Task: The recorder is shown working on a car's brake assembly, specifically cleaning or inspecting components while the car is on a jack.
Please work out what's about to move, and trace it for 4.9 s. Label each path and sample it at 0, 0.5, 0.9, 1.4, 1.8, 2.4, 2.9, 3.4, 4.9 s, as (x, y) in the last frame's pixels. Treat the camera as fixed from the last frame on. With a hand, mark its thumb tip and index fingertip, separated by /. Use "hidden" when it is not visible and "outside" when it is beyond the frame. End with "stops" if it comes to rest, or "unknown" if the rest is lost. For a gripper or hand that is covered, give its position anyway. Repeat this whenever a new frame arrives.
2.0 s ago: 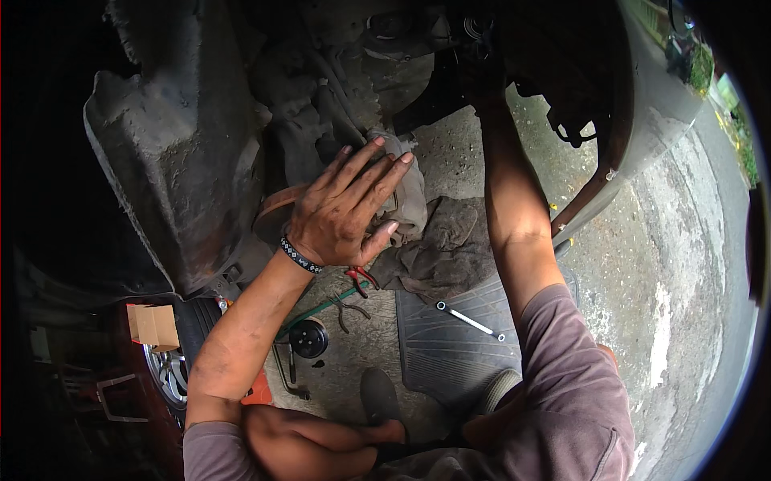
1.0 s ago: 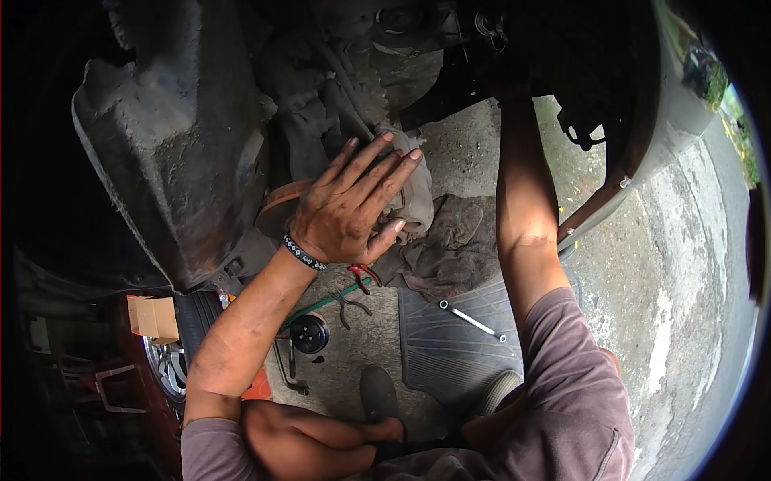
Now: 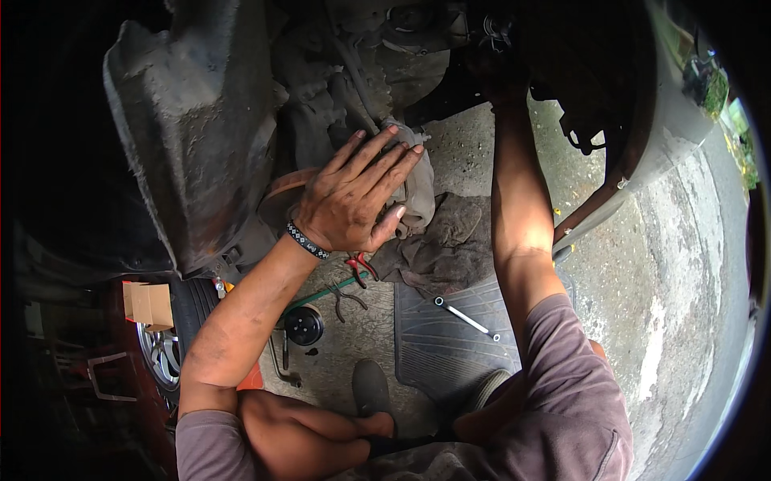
snap ring pliers with thin red handles: (496, 35) (490, 33) (497, 125) (490, 259) (478, 342) (492, 347) (514, 371) (481, 345) (452, 320)
metal snap ring: hidden hidden hidden hidden (442, 329) (446, 351) (439, 338) (434, 326) (432, 318)
left hand: (393, 207)/(414, 151) (392, 207)/(414, 151) (398, 207)/(420, 148) (396, 232)/(419, 209) (428, 345)/(449, 296) (387, 328)/(401, 312) (451, 357)/(464, 346) (431, 321)/(431, 329) (420, 325)/(417, 304)
right hand: (473, 49)/(475, 34) (471, 50)/(469, 34) (506, 51)/(483, 54) (503, 269)/(511, 264) (498, 343)/(509, 321) (523, 348)/(519, 327) (541, 380)/(539, 359) (506, 352)/(507, 328) (465, 316)/(472, 311)

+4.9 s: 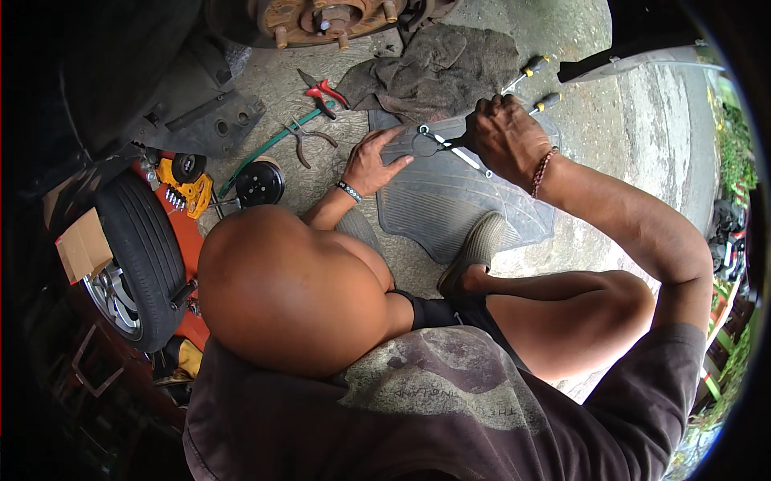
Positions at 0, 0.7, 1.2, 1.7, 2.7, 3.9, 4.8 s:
snap ring pliers with thin red handles: (459, 142) (493, 158) (500, 180) (447, 153) (442, 152) (429, 151) (422, 153)
metal snap ring: (425, 144) (448, 115) (427, 132) (408, 148) stops
left hand: (408, 156)/(401, 131) (409, 140)/(427, 126) (425, 132)/(435, 129) (401, 161)/(411, 138) stops
right hand: (477, 136)/(483, 132) (516, 160)/(517, 145) (529, 191)/(527, 171) (468, 155)/(466, 134) (461, 155)/(461, 141) (448, 148)/(452, 137) (435, 152)/(440, 147)

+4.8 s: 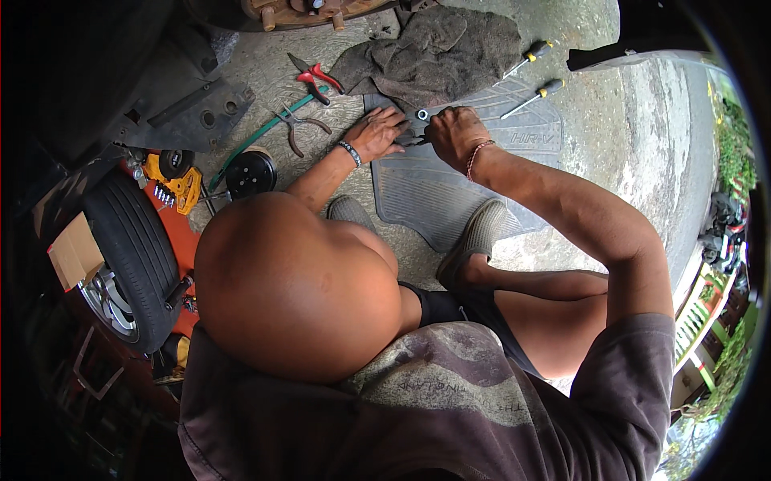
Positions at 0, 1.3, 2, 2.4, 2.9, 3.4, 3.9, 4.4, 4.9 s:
snap ring pliers with thin red handles: (422, 139) (423, 137) (422, 139) (462, 134) (455, 124) (462, 126) (474, 119) (523, 120) (523, 120)
metal snap ring: (404, 136) (404, 133) (404, 137) (406, 127) (408, 114) (411, 101) (413, 97) (415, 93) (408, 97)
left hand: (399, 149)/(409, 123) (400, 150)/(404, 126) (401, 153)/(405, 129) (409, 147)/(413, 125) (400, 126)/(395, 100) (398, 113)/(407, 90) (392, 110)/(398, 100) (417, 97)/(407, 104) (408, 83)/(401, 95)
right hand: (435, 139)/(440, 132) (440, 141)/(444, 141) (434, 144)/(442, 141) (471, 143)/(476, 129) (474, 138)/(478, 121) (471, 135)/(485, 120) (460, 130)/(484, 108) (423, 81)/(420, 96) (422, 90)/(416, 100)

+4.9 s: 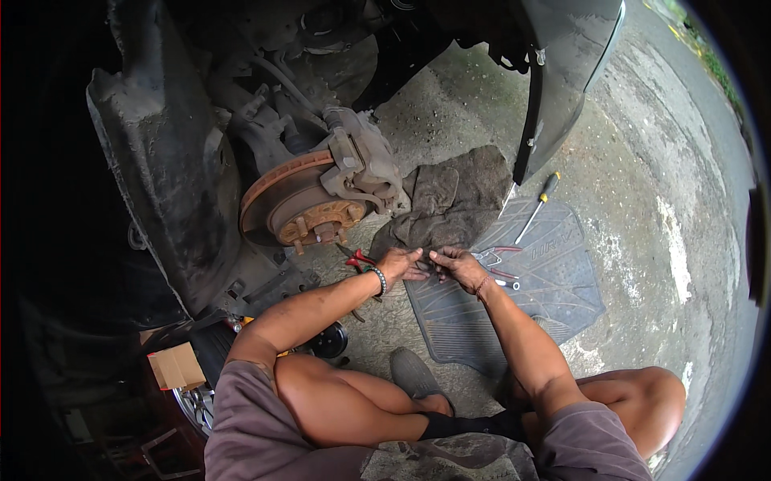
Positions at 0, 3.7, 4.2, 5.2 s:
left hand: (423, 250)/(425, 259) (340, 389)/(339, 380) (329, 408)/(327, 402) (327, 416)/(326, 411)
right hand: (432, 254)/(433, 262) outside outside outside

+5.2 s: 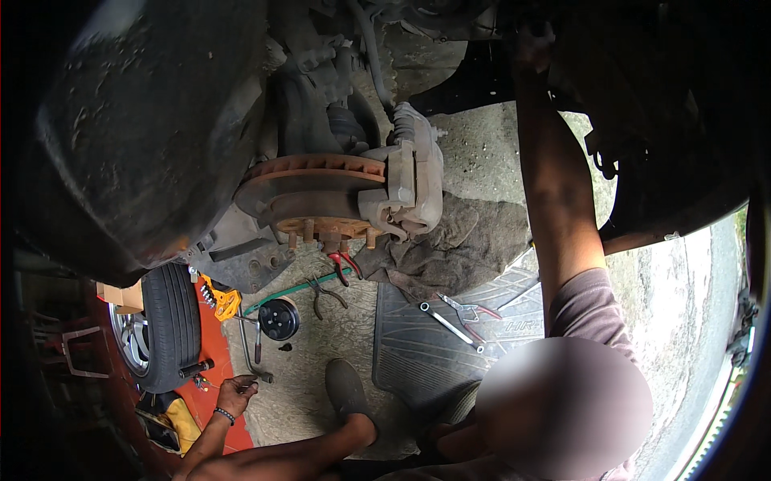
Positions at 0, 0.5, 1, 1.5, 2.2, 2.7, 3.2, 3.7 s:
left hand: (255, 387)/(255, 381) (257, 378)/(258, 374) (259, 376)/(261, 373) (262, 375)/(264, 372) stops
right hand: (519, 12)/(536, 25) (510, 13)/(537, 13) (522, 15)/(536, 15) (529, 6)/(541, 13) (507, 13)/(571, 14) (517, 16)/(574, 18) (518, 18)/(574, 19) (527, 17)/(558, 19)

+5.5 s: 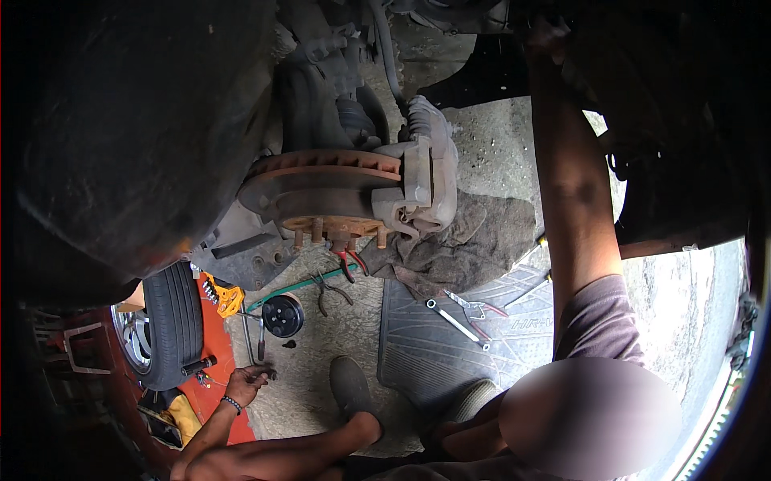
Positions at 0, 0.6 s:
left hand: (265, 376)/(268, 372) (290, 386)/(292, 380)
right hand: (533, 4)/(544, 14) outside

